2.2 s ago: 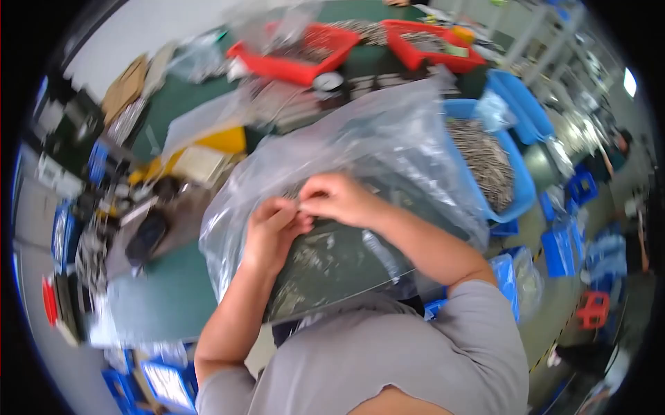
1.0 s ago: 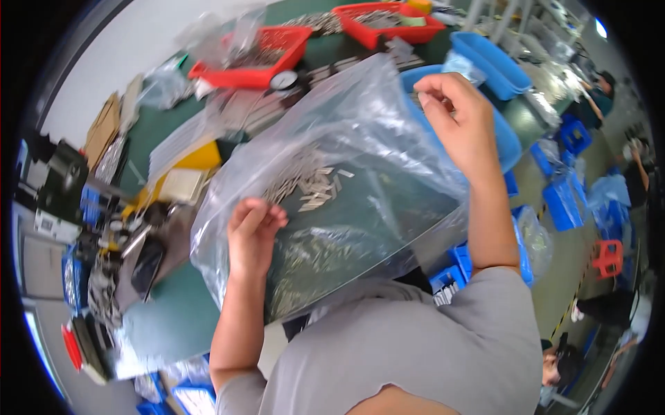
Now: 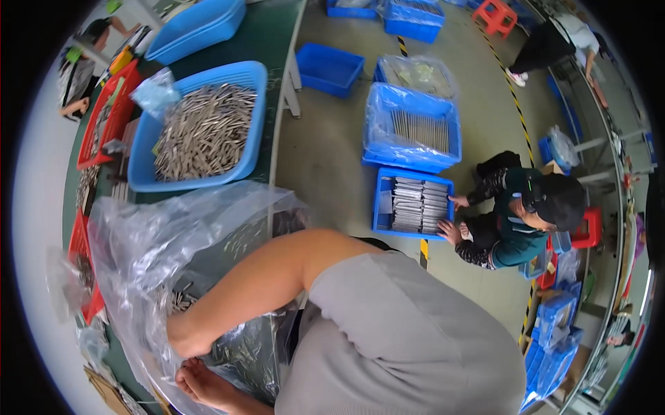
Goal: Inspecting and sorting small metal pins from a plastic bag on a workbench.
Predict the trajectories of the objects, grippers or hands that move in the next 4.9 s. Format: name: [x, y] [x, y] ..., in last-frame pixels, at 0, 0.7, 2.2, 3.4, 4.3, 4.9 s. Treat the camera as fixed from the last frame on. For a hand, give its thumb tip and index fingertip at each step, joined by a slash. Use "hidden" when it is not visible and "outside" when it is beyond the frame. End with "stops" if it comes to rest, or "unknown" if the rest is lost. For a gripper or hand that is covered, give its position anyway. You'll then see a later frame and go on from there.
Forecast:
left hand: [182, 375]/[183, 367] [178, 355]/[180, 353] [166, 347]/[167, 346] [180, 333]/[181, 331] [193, 341]/[193, 344] [186, 347]/[183, 346]
right hand: [200, 346]/[197, 342] [230, 297]/[229, 290] [209, 276]/[207, 268] [212, 268]/[214, 256] [238, 306]/[241, 291] [337, 142]/[335, 145]

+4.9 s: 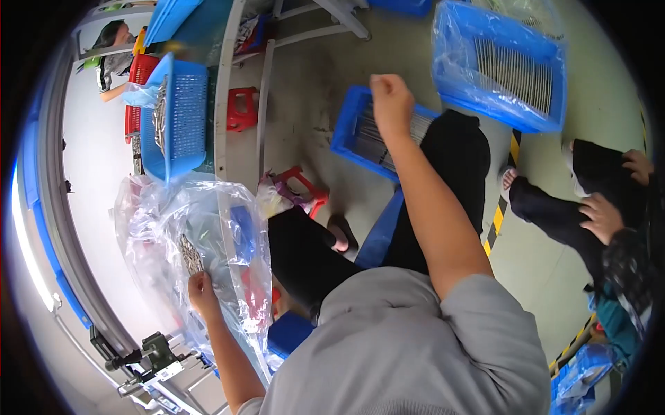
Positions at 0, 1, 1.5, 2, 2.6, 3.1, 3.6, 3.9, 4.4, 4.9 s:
left hand: [204, 275]/[202, 273] [218, 259]/[201, 252] [216, 253]/[203, 244] [220, 249]/[206, 238] [221, 285]/[204, 281] [247, 365]/[260, 361] [255, 353]/[256, 339] [255, 351]/[255, 337] [253, 351]/[253, 337] [249, 349]/[249, 335]
right hand: [370, 82]/[371, 85] [385, 170]/[386, 168] [369, 184]/[371, 181] [370, 187]/[369, 186] [231, 102]/[240, 90] [239, 73]/[243, 79] [239, 76]/[240, 79] [231, 86]/[236, 86] [232, 84]/[237, 82] [216, 105]/[217, 98]

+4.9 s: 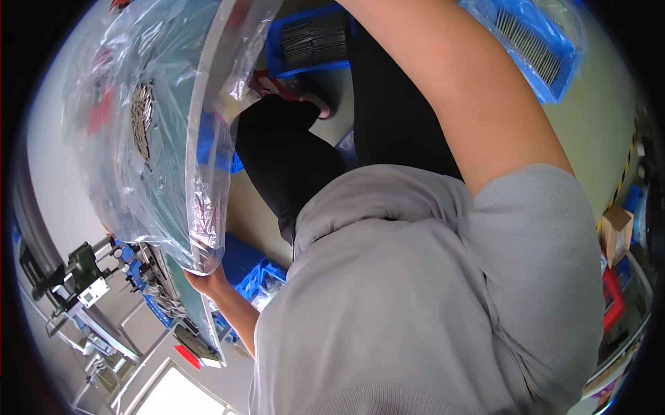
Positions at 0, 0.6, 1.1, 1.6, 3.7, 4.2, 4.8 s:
right hand: outside outside outside outside outside outside [154, 80]/[152, 80]

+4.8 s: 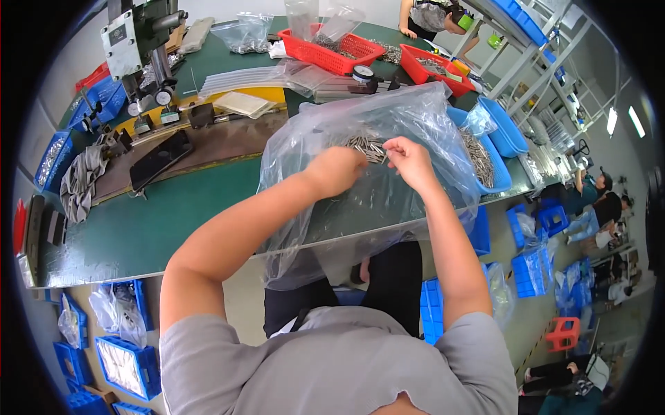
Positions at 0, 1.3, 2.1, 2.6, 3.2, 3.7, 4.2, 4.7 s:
small metal pin: hidden hidden [350, 148] [346, 150] [385, 128] hidden hidden hidden
small metal pin: hidden hidden hidden hidden hidden [372, 148] [355, 149] [350, 153]
left hand: [361, 177]/[363, 171] [350, 156]/[354, 159] [338, 151]/[344, 150] [336, 150]/[341, 152] [337, 150]/[340, 150] [341, 152]/[343, 151] [342, 153]/[345, 154] [342, 155]/[344, 156]
right hand: [390, 153]/[386, 148] [361, 161]/[359, 159] [360, 145]/[356, 142] [357, 147]/[349, 147] [392, 116]/[383, 119] [373, 150]/[377, 150] [365, 141]/[361, 144] [353, 155]/[351, 154]

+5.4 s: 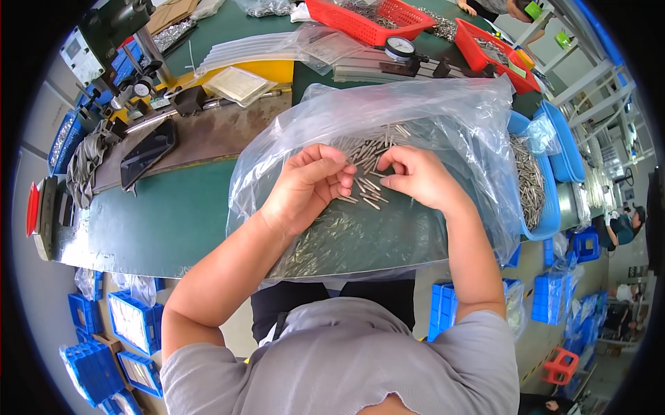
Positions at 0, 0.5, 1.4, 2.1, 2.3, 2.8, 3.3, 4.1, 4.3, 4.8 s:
thin metal gauge pin: [349, 163] [356, 174] [355, 175] [352, 167] [351, 165] [353, 167] [357, 171] [357, 180] [357, 176] [351, 165]
small metal pin: [378, 174] [367, 170] [360, 172] hidden hidden hidden hidden hidden hidden hidden
small metal pin: hidden hidden hidden hidden hidden [377, 165] [367, 170] [362, 177] [363, 174] hidden
left hand: [337, 159]/[340, 159] [348, 168]/[351, 169] [348, 169]/[350, 172] [340, 164]/[342, 163] [340, 163]/[341, 164] [342, 163]/[344, 163] [348, 166]/[350, 168] [354, 174]/[354, 174] [350, 171]/[353, 172] [341, 162]/[344, 163]
right hand: [385, 179]/[386, 171] [380, 164]/[380, 165] [365, 166]/[366, 171] [403, 138]/[397, 136] [384, 164]/[384, 158] [390, 165]/[393, 159] [381, 172]/[386, 169] [366, 175]/[370, 176] [365, 173]/[368, 175] [398, 151]/[392, 152]

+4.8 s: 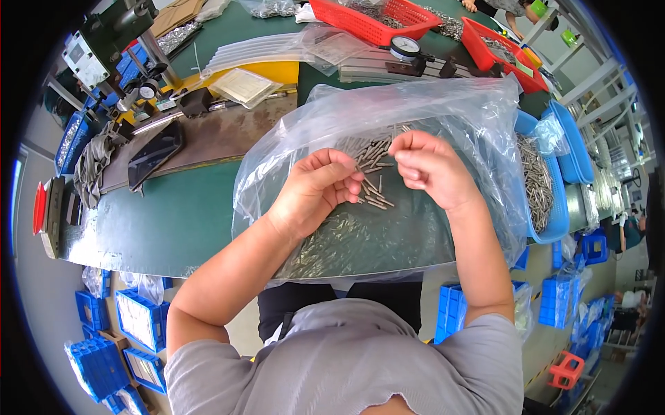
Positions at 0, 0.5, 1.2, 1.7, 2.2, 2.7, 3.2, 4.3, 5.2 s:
thin metal gauge pin: [356, 166] [356, 167] [360, 181] [357, 167] [356, 167] [360, 174] [360, 175] [360, 168] [359, 175]
small metal pin: hidden [378, 189] [366, 178] [400, 145] hidden hidden hidden hidden hidden
small metal pin: hidden hidden hidden hidden hidden hidden hidden [377, 159] [363, 168]
right hand: [404, 152]/[398, 153] [388, 188]/[387, 180] [371, 177]/[374, 176] [418, 134]/[412, 132] [385, 171]/[390, 165] [392, 161]/[391, 163] [376, 169]/[376, 168] [381, 159]/[388, 160] [370, 167]/[371, 172]

